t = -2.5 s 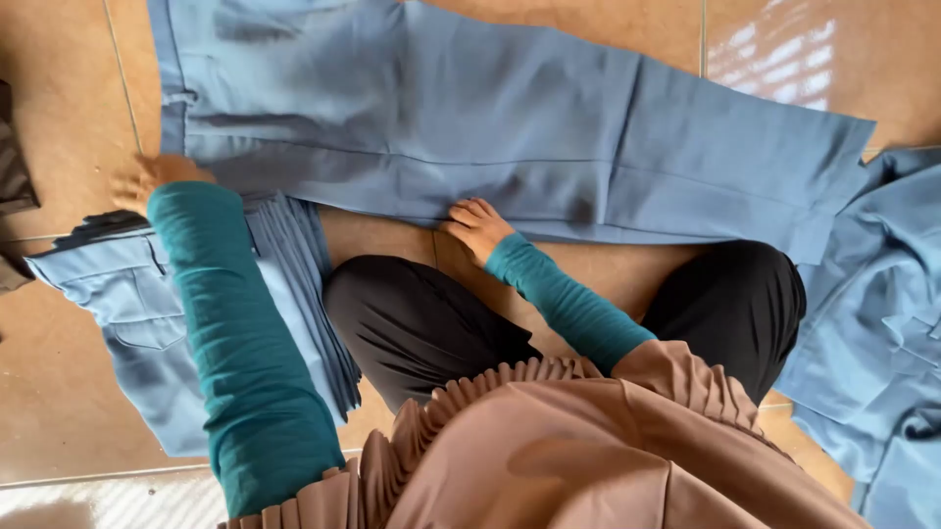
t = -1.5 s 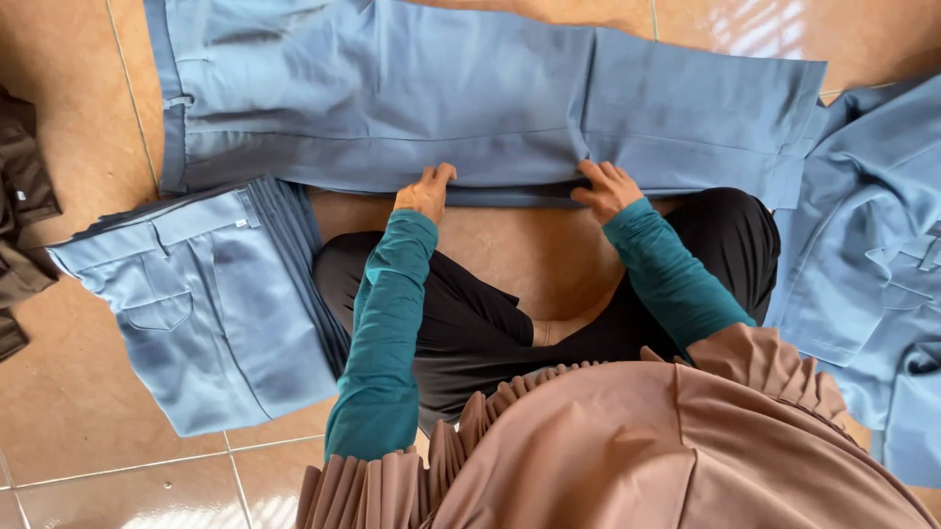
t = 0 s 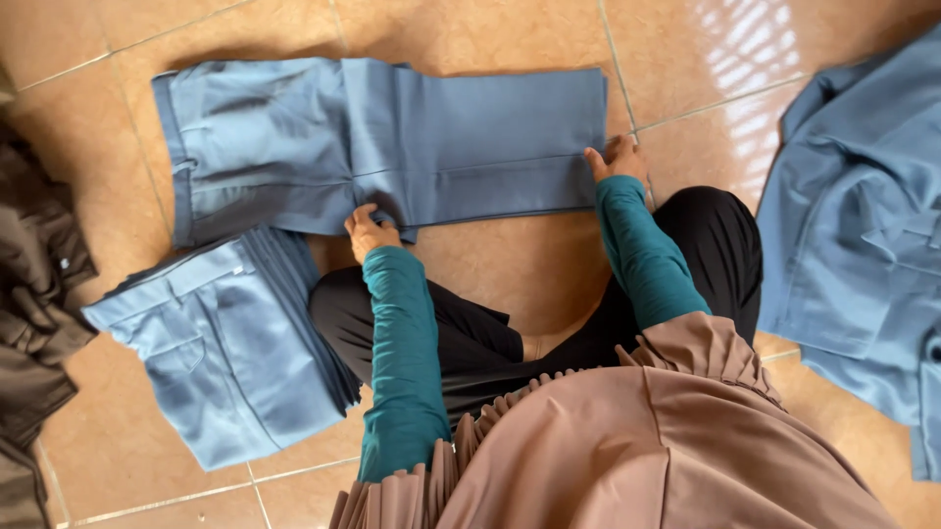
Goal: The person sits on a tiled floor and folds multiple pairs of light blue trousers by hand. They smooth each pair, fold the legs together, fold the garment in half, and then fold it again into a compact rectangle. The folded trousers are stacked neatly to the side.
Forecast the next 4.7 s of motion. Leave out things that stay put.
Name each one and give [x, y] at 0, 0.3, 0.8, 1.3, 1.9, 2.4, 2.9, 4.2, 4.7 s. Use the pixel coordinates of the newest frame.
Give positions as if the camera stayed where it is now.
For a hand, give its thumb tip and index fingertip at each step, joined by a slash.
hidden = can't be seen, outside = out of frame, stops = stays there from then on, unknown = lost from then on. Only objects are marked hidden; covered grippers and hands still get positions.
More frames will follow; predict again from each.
light blue trousers: [390, 147] [380, 148] [479, 146] [506, 142] [420, 146] [412, 145] [537, 159] [490, 163] [469, 187]
left hand: [385, 225]/[374, 212] [383, 224]/[378, 217] [514, 227]/[518, 221] [603, 242]/[595, 195] [426, 185]/[436, 194] [440, 219]/[404, 190] [569, 262]/[547, 210] [411, 213]/[377, 234] [418, 234]/[397, 238]
right hand: [584, 151]/[618, 142] [573, 156]/[592, 144] [819, 79]/[855, 46] [872, 2]/outside [551, 141]/[554, 120] [608, 182]/[631, 168] [693, 171]/[706, 123] [515, 253]/[529, 209] [518, 294]/[508, 225]

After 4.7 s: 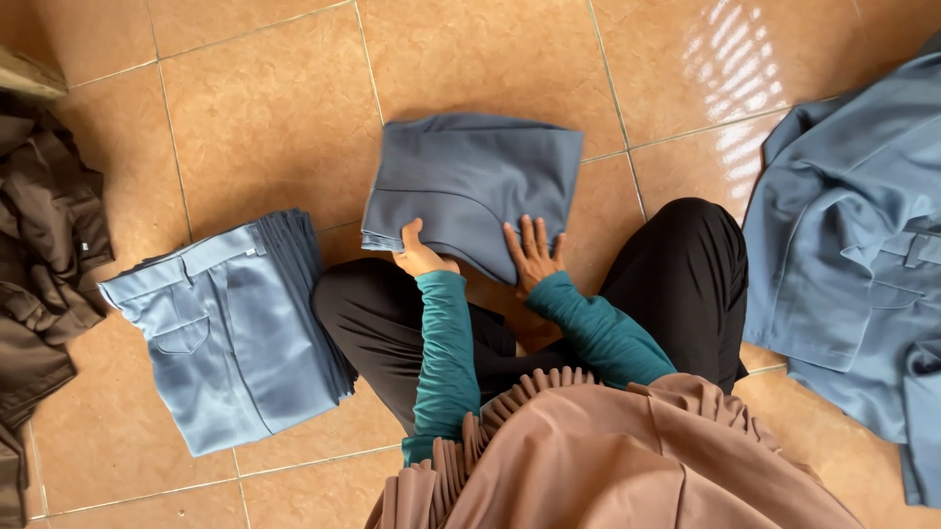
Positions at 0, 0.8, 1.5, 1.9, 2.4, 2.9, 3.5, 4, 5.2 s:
light blue trousers: [473, 188] [506, 147] [510, 162] [515, 170] [522, 159] [527, 141] [526, 152] [533, 153] [239, 347]
left hand: [424, 223]/[404, 230] [435, 207]/[405, 196] [439, 213]/[417, 213] [439, 175]/[423, 181] [441, 145]/[431, 140] [529, 149]/[517, 117] [465, 151]/[431, 131] [471, 145]/[449, 149] [179, 353]/[108, 371]
right hand: [514, 295]/[508, 228] [564, 225]/[599, 198] [583, 198]/[592, 196] [591, 158]/[604, 166] [612, 125]/[618, 130] [546, 128]/[570, 100] [563, 134]/[570, 109] [587, 138]/[609, 136] [302, 304]/[310, 269]

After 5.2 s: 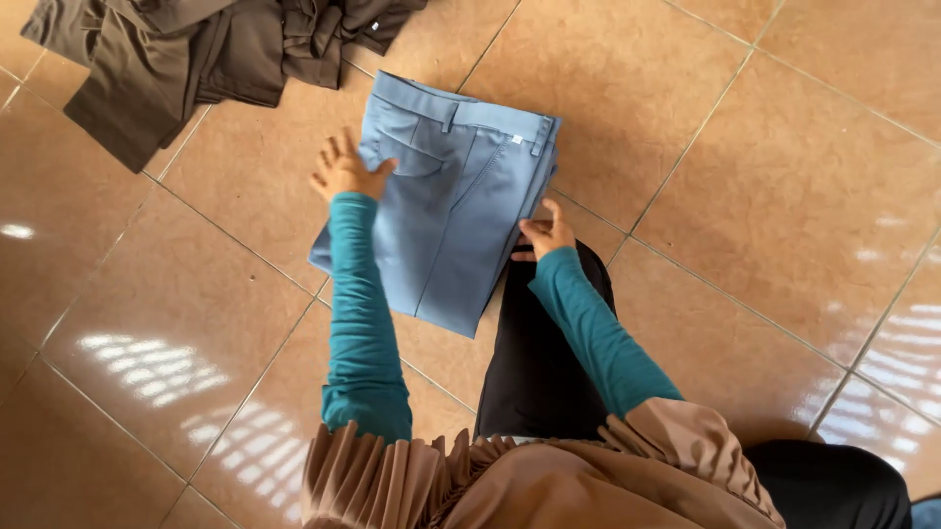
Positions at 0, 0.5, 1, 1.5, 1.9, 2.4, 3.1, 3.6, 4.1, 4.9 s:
left hand: [397, 165]/[342, 128] [490, 168]/[470, 145] [502, 173]/[480, 148] [503, 173]/[479, 149] [564, 171]/[548, 139] [715, 232]/[718, 198] outside outside outside outside
right hand: [520, 221]/[544, 200] [499, 158]/[506, 123] [505, 166]/[512, 129] [504, 166]/[512, 127] [568, 163]/[585, 127] [710, 229]/[747, 207] outside outside outside outside

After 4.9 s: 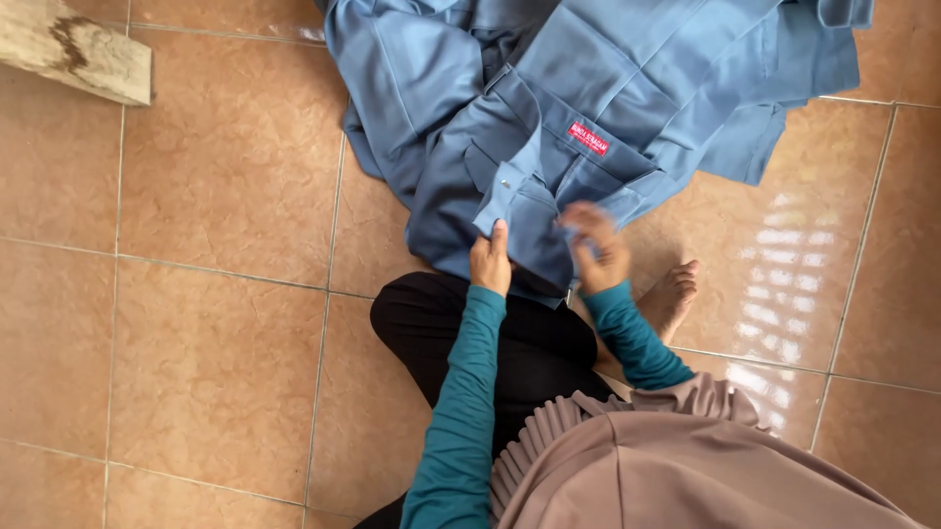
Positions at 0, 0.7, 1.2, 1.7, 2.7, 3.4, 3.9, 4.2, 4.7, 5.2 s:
light blue trousers: [595, 140] [562, 155] [533, 187] [376, 244] [297, 429] [298, 429] [309, 417] [313, 415] [322, 412] [318, 399]
left hand: [499, 223]/[499, 227] [431, 258]/[426, 248] [373, 268]/[370, 263] [183, 415]/[197, 409] [345, 444]/[332, 440] [345, 466]/[341, 465] [365, 418]/[361, 416] [384, 355]/[373, 346] [381, 359]/[363, 347] [401, 356]/[370, 341]
right hand: [571, 236]/[564, 221] [578, 176]/[593, 171] [424, 313]/[399, 285] [373, 304]/[348, 297] [376, 349]/[360, 354] [383, 277]/[376, 280] [387, 190]/[386, 168] [387, 186]/[393, 169] [421, 160]/[426, 148] [395, 147]/[371, 159]

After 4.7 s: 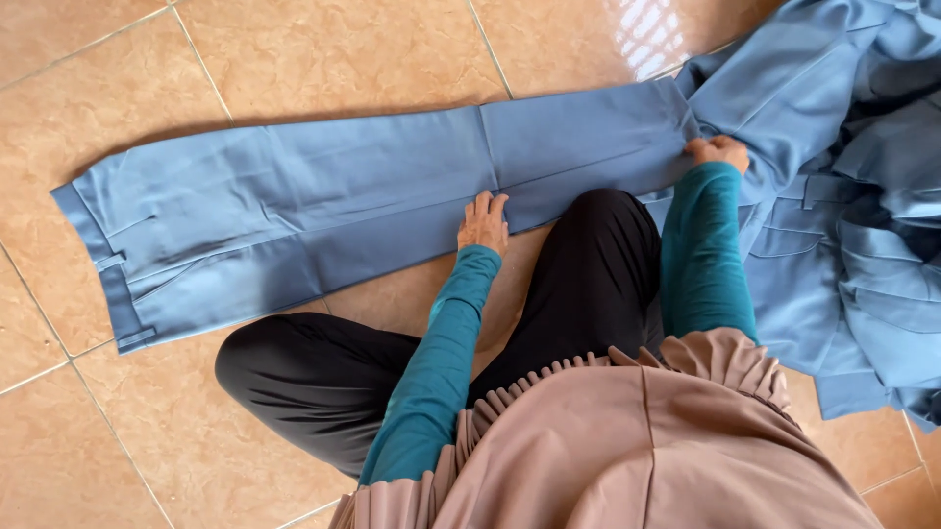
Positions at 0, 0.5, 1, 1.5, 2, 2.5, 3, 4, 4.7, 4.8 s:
light blue trousers: [382, 198] [388, 186] [354, 204] [347, 199] [371, 200] [440, 193] [376, 196] [367, 204] [373, 198] [373, 198]
left hand: [504, 225]/[503, 201] [507, 239]/[506, 203] [491, 218]/[488, 205] [381, 239]/[368, 240] [419, 251]/[391, 219] [537, 275]/[506, 235] [479, 290]/[481, 302] [353, 231]/[325, 213] [345, 226]/[323, 204] [348, 227]/[329, 209]
right hand: [690, 144]/[700, 141] [710, 116]/[685, 100] [465, 145]/[488, 126] [527, 173]/[544, 147] [556, 162]/[571, 138] [497, 154]/[508, 128] [440, 226]/[441, 198] [372, 238]/[358, 208] [365, 197]/[349, 156] [332, 231]/[305, 201]

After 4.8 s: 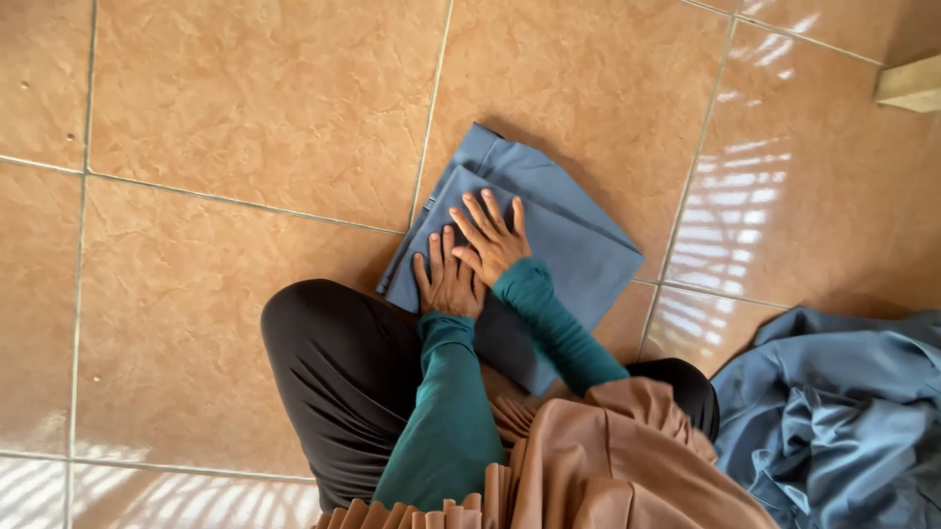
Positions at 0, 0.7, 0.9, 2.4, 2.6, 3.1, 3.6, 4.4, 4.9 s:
light blue trousers: [512, 253] [512, 253] [512, 253] [521, 244] [507, 253] [504, 218] [513, 232] stops
left hand: [481, 270]/[474, 240] [481, 270]/[478, 237] [482, 264]/[477, 234] [453, 264]/[418, 247] [466, 282]/[432, 260] [603, 268]/[588, 215] [532, 319]/[534, 287] [494, 282]/[475, 251] [486, 279]/[473, 247]
right hand: [453, 253]/[452, 211] [555, 280]/[579, 255] [576, 265]/[609, 246] [504, 372]/[539, 310] [528, 352]/[545, 299] [516, 306]/[536, 278] [579, 308]/[601, 289] [536, 291]/[555, 262] [530, 225]/[551, 187]

